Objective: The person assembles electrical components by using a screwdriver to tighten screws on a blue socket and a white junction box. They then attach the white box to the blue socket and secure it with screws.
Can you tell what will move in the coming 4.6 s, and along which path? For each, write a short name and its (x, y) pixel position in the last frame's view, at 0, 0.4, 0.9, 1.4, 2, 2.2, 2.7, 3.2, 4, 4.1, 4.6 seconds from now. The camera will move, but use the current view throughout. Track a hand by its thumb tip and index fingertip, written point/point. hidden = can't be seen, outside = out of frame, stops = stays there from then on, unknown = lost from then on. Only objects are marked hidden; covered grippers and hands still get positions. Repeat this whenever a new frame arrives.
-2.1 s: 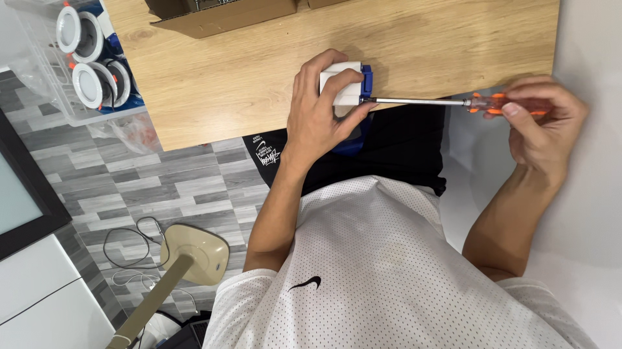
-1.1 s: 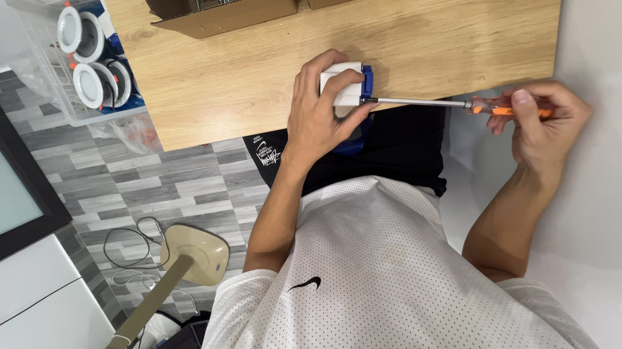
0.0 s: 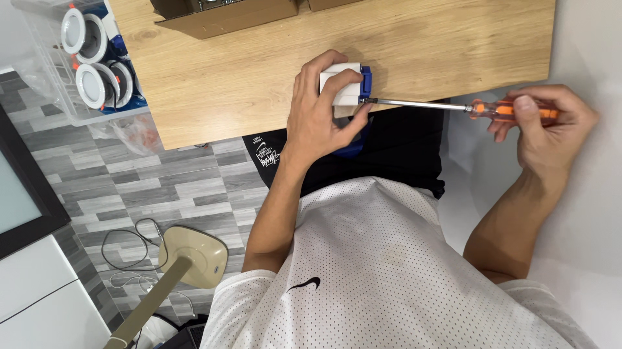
orange-handled screwdriver: (468, 109) (467, 105) (465, 106) (478, 108) (425, 105) (421, 105) (435, 92) (447, 88) (478, 86) (468, 89) (455, 100)
white junction box with blue socket: (346, 84) (345, 84) (344, 84) (344, 85) (347, 91) (347, 91) (347, 91) (347, 91) (332, 85) (328, 88) (325, 94)
small metal screw: (363, 100) (362, 99) (359, 99) (370, 95) (329, 93) (317, 110) (213, 7) hidden hidden hidden hidden
left hand: (372, 107)/(359, 79) (360, 110)/(359, 80) (360, 111)/(358, 81) (343, 115)/(339, 90) (327, 131)/(333, 97) (319, 121)/(326, 107) (225, 28)/(212, 14) (243, 2)/outside (367, 119)/(353, 73) (359, 115)/(347, 89) (359, 125)/(346, 105)
right hand: (522, 96)/(515, 102) (512, 117)/(520, 91) (519, 111)/(509, 91) (523, 127)/(540, 126) (466, 123)/(478, 117) (462, 122)/(474, 116) (474, 115)/(485, 112) (486, 117)/(496, 110) (557, 97)/(545, 95) (546, 99)/(537, 96) (528, 101)/(519, 98)

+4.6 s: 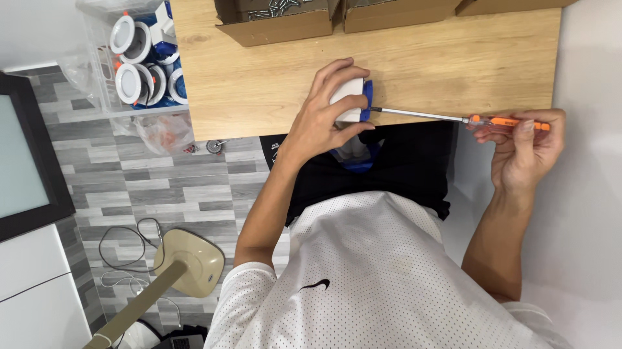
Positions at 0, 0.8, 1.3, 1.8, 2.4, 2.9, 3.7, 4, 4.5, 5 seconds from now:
right hand: (529, 124)/(521, 124) (520, 117)/(508, 123) (488, 136)/(503, 127) (500, 118)/(500, 122) (502, 111)/(497, 120) (501, 124)/(501, 108) (495, 126)/(497, 121) (488, 142)/(503, 114) (484, 138)/(509, 122) (487, 141)/(504, 130)

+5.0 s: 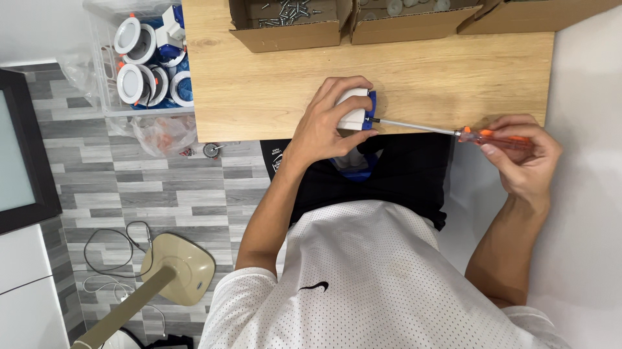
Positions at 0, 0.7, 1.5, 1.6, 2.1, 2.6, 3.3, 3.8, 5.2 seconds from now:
orange-handled screwdriver: (455, 133) (456, 132) (453, 132) (454, 132) (453, 135) (459, 135) (466, 132) (471, 130) (459, 129)
left hand: (381, 135)/(372, 115) (365, 132)/(373, 115) (367, 129)/(371, 114) (367, 128)/(372, 115) (367, 127)/(370, 115) (372, 125)/(372, 115) (354, 91)/(358, 91) (323, 26)/(302, 25) (375, 121)/(372, 108)
right hand: (484, 150)/(501, 140) (483, 151)/(499, 129) (494, 133)/(490, 134) (494, 138)/(496, 135) (497, 137)/(488, 135) (498, 149)/(505, 142) (509, 147)/(514, 142) (512, 149)/(519, 142) (509, 137)/(511, 134)

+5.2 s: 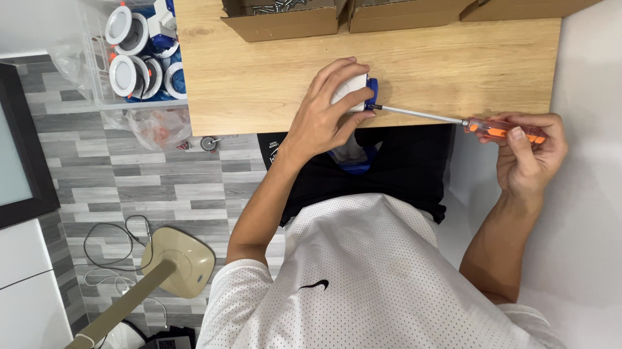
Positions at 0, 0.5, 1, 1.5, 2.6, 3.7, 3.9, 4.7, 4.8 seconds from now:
right hand: (515, 132)/(517, 128) (516, 129)/(511, 126) (506, 130)/(503, 131) (505, 131)/(502, 117) (495, 141)/(515, 130) (502, 129)/(504, 127) (493, 140)/(513, 127) (505, 140)/(502, 121) (507, 125)/(495, 127)

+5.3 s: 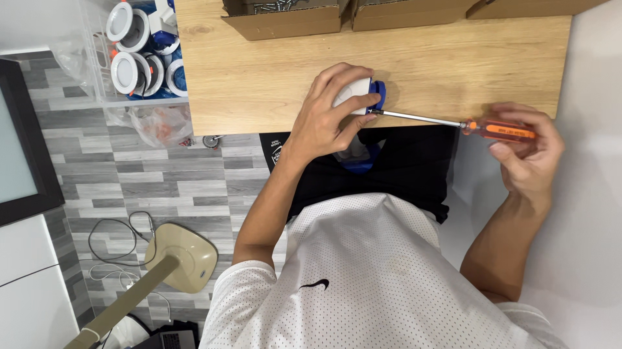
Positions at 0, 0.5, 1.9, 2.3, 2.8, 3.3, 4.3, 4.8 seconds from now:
orange-handled screwdriver: (459, 124) (459, 124) (471, 120) (479, 128) (478, 115) (489, 113) (465, 119) (461, 118)
small metal screw: (371, 111) (371, 111) (372, 108) (381, 113) outside hidden hidden hidden
left hand: (376, 117)/(380, 104) (375, 114)/(379, 103) (375, 113)/(379, 109) (380, 116)/(379, 121) (317, 7)/(307, 1) (383, 129)/(379, 71) (377, 121)/(378, 109) (380, 129)/(382, 110)
right hand: (495, 149)/(509, 121) (490, 145)/(514, 131) (513, 136)/(532, 131) (527, 150)/(548, 144) (526, 139)/(539, 135) (538, 142)/(546, 132) (519, 130)/(519, 127) (512, 126)/(509, 128)

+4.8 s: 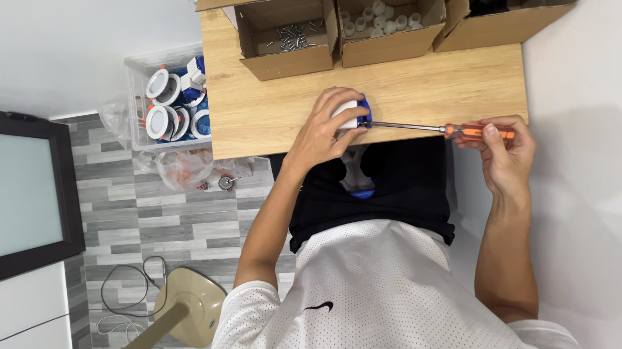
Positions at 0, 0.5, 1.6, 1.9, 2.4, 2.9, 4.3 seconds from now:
right hand: (488, 130)/(486, 133) (479, 128)/(477, 138) (472, 140)/(479, 128) (477, 122)/(467, 129) (470, 136)/(475, 118) (468, 143)/(485, 128) (481, 117)/(476, 126)

